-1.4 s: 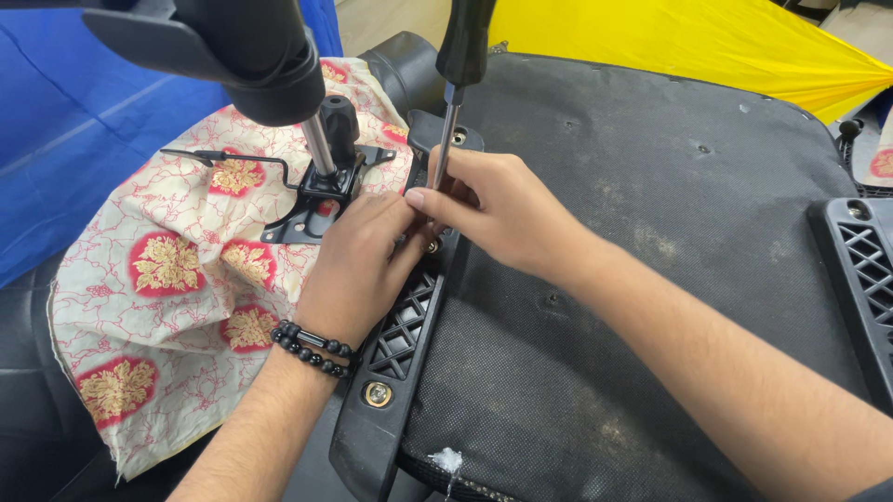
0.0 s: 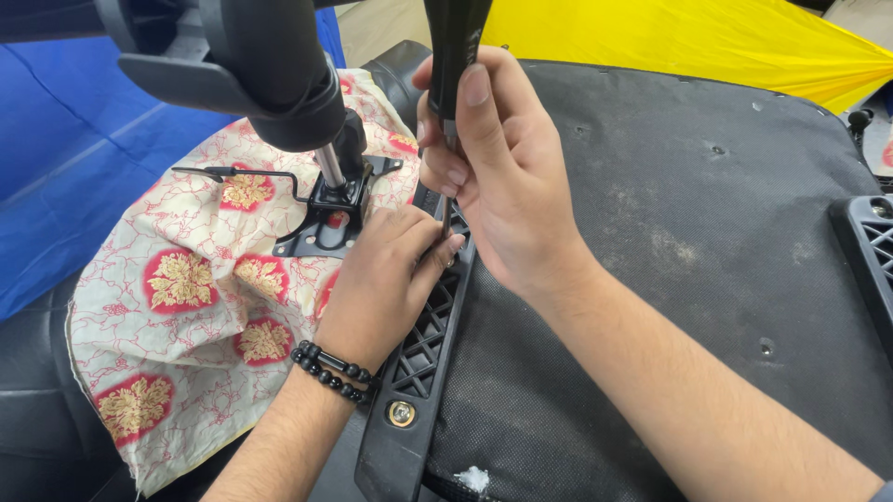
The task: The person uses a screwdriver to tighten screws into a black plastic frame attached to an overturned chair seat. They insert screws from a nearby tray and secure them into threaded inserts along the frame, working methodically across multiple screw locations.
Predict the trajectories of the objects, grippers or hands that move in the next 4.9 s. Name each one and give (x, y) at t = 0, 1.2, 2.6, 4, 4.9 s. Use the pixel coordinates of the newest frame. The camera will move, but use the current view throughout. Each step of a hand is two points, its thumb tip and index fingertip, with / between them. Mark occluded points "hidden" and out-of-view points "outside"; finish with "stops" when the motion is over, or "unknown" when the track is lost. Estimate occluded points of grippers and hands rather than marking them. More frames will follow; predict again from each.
black-handled screwdriver: (449, 123) (452, 111) (467, 121) (495, 105) (516, 120)
left hand: (459, 248)/(439, 243) (454, 243)/(437, 236) (455, 254)/(441, 241) (444, 262)/(435, 249) (463, 249)/(447, 234)
right hand: (479, 82)/(432, 99) (489, 76)/(432, 80) (471, 114)/(467, 85) (547, 65)/(485, 73) (528, 100)/(515, 82)

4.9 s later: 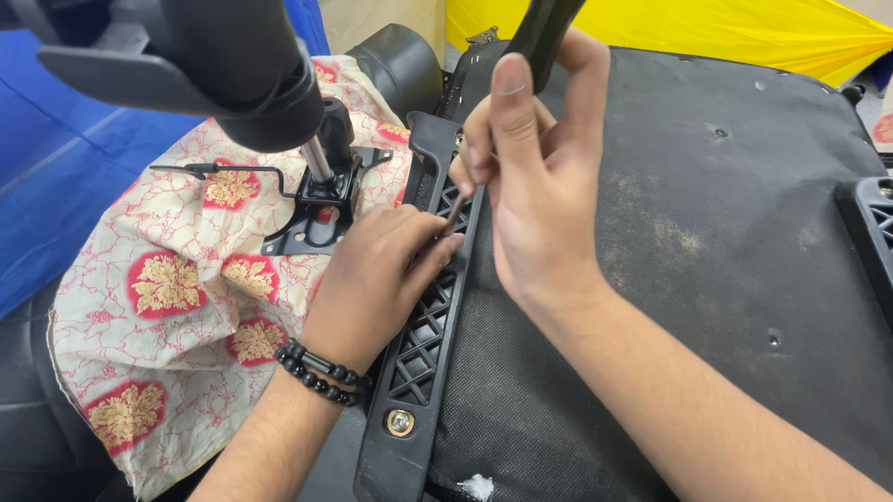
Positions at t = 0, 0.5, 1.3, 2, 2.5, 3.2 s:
black-handled screwdriver: (508, 106) (568, 77) (771, 202) outside outside outside
left hand: (457, 245)/(440, 230) (457, 224)/(426, 169) (468, 149)/(471, 161) (477, 147)/(438, 145) (850, 307)/(806, 285) outside
right hand: (520, 84)/(505, 64) (631, 1)/(576, 16) (823, 131)/(772, 150) outside outside outside

